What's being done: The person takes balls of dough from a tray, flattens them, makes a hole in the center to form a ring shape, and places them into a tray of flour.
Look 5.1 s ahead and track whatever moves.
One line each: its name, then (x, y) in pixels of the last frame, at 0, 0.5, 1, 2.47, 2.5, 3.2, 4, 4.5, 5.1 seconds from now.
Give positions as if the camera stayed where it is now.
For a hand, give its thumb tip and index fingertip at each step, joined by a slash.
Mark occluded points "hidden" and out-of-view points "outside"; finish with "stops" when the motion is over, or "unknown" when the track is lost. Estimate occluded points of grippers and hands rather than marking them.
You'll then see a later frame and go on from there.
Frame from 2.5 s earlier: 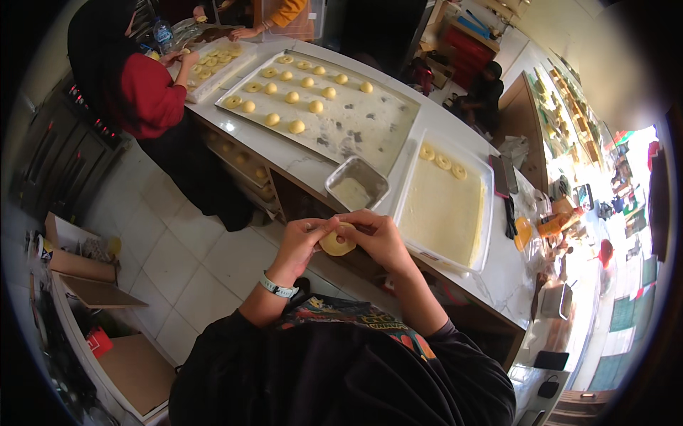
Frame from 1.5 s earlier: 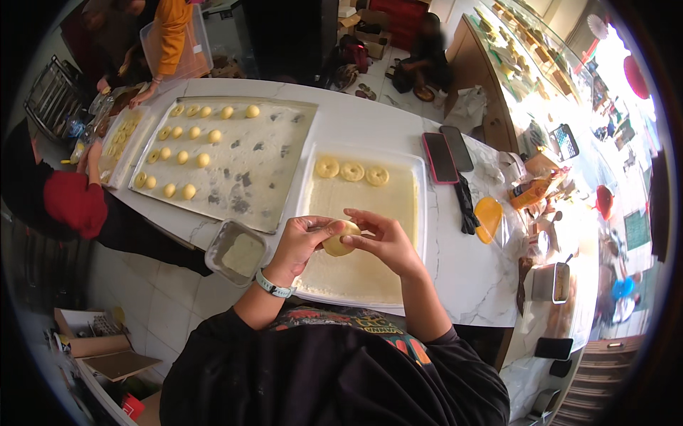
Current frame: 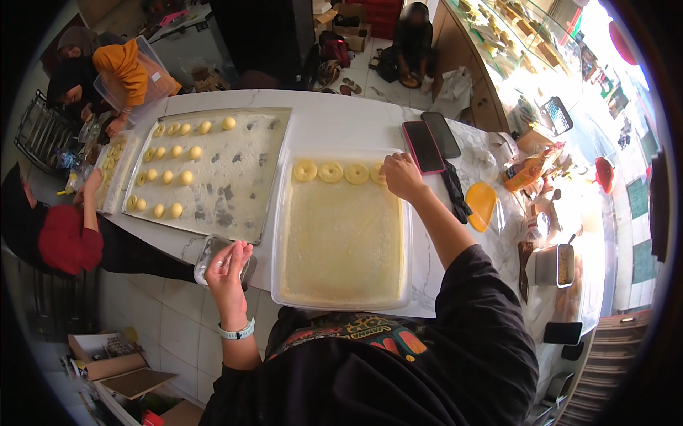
pale yellow dough piece: (228, 124) (228, 124) (228, 124) (233, 125) (233, 125) (237, 125) (234, 127) (188, 183) (176, 261)
left hand: (237, 248)/(239, 242) (213, 257)/(214, 251) (199, 284)/(202, 272) (149, 245)/(166, 230) (149, 245)/(166, 230) (151, 242)/(165, 229) (149, 241)/(162, 229) (163, 225)/(177, 217) (186, 259)/(191, 248)
right hand: (391, 176)/(386, 177) (388, 174)/(383, 174) (242, 271)/(233, 267) (230, 140)/(238, 122) (230, 140)/(238, 123) (241, 133)/(243, 119) (242, 130)/(242, 124) (198, 189)/(200, 179) (201, 273)/(189, 257)

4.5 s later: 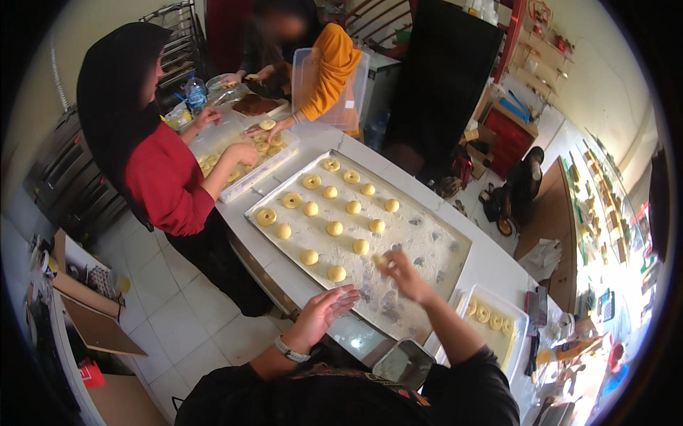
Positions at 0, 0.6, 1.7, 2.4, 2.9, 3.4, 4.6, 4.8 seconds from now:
pale yellow dough piece: (380, 261) (380, 359) (351, 398) (347, 401) (369, 406) (356, 412) (368, 409) (378, 413)
left hand: (336, 289)/(352, 288) (376, 349)/(375, 335) (343, 386)/(344, 370) (343, 387)/(345, 376) (361, 393)/(363, 383) (346, 394)/(348, 386) (361, 395)/(362, 386) (368, 397)/(368, 389)
right hand: (382, 271)/(385, 261) (383, 367)/(386, 351) (355, 388)/(356, 375) (358, 393)/(357, 379) (374, 395)/(373, 381) (368, 404)/(364, 390) (378, 403)/(376, 389) (384, 402)/(383, 387)

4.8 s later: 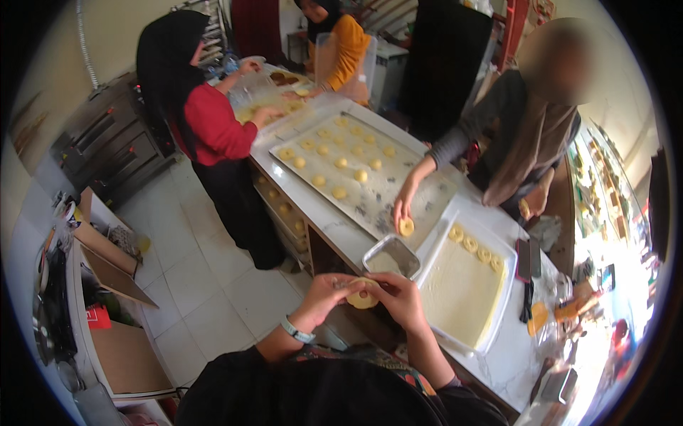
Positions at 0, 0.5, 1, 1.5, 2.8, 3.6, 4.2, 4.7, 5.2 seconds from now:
pale yellow dough piece: (362, 294) (370, 286) (393, 295) (413, 295) (438, 246) (446, 246) stops
left hand: (354, 279)/(355, 278) (366, 277)/(368, 278) (394, 285)/(395, 284) (402, 290)/(404, 278) (321, 278)/(322, 274) (323, 282)/(322, 277) (313, 283)/(314, 278) (315, 284)/(316, 280) (263, 353)/(263, 352)
right hand: (369, 288)/(368, 274) (387, 287)/(385, 275) (404, 296)/(405, 281) (419, 296)/(417, 285) (448, 254)/(443, 246) (430, 239)/(435, 228) (375, 275)/(376, 274) (377, 273)/(378, 271) (393, 264)/(390, 262)

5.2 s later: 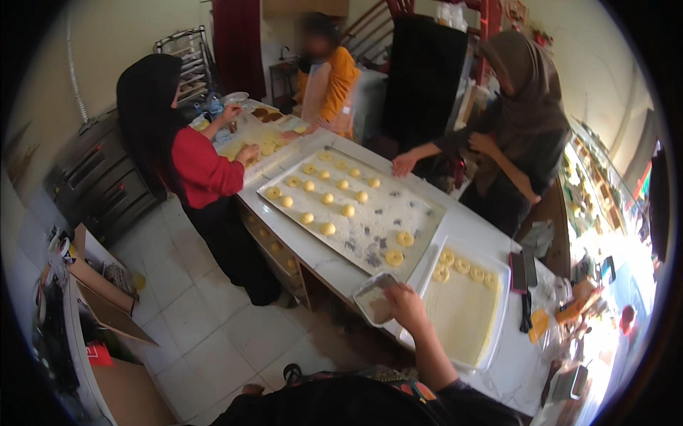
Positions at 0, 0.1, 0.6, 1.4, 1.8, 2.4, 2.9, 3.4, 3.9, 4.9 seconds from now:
left hand: (267, 385)/(267, 385) (261, 385)/(262, 385) (258, 382)/(260, 382) (256, 397)/(257, 397) (257, 403)/(258, 403) (259, 399)/(260, 400) (264, 400)/(264, 402) (261, 393)/(261, 394) (265, 398)/(264, 398) (272, 312)/(277, 310)
right hand: (389, 296)/(387, 294) (395, 299)/(393, 296) (387, 301)/(396, 300) (391, 301)/(397, 296) (407, 240)/(408, 238) (385, 310)/(382, 301) (389, 302)/(382, 297) (385, 298)/(383, 297) (410, 271)/(406, 266) (390, 253)/(392, 246)

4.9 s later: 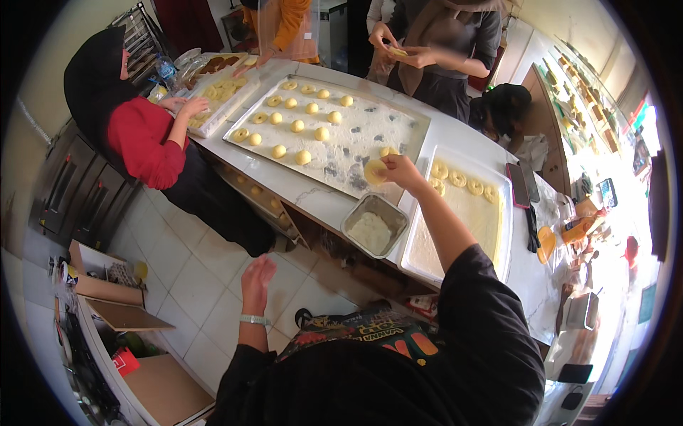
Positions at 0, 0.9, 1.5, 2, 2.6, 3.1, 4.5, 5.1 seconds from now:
pale yellow dough ring: (376, 170) (368, 223) (374, 232) (368, 237) (413, 237) (461, 198) (455, 195) (455, 195)
left hand: (261, 262)/(266, 258) (357, 217)/(358, 207) (362, 221)/(366, 219) (361, 223)/(364, 222) (407, 227)/(406, 226) (390, 231)/(389, 225) (314, 254)/(313, 247) (272, 303)/(275, 297)
right hand: (375, 173)/(376, 165) (378, 219)/(376, 205) (382, 227)/(379, 212) (379, 234)/(375, 218) (416, 233)/(411, 216) (458, 198)/(453, 192) (449, 163)/(445, 159) (382, 163)/(383, 154)

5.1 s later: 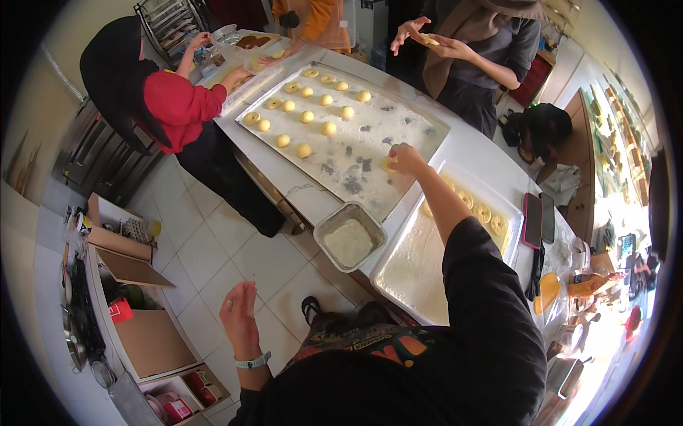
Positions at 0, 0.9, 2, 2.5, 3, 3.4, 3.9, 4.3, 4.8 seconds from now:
pale yellow dough ring: (390, 164) (370, 228) (345, 240) (338, 232) (342, 247) (350, 247) (409, 251) (477, 231) (474, 231)
left hand: (237, 287)/(244, 282) (362, 222)/(368, 207) (346, 228)/(352, 225) (334, 224)/(341, 218) (336, 231)/(343, 226) (346, 235)/(352, 230) (363, 250)/(365, 227) (303, 238)/(307, 229) (298, 233)/(301, 226)
right hand: (390, 166)/(394, 156) (387, 230)/(389, 209) (406, 229)/(404, 210) (356, 232)/(357, 207) (352, 242)/(354, 222) (364, 249)/(370, 226) (411, 250)/(413, 237) (476, 227)/(477, 221) (484, 237)/(484, 225)

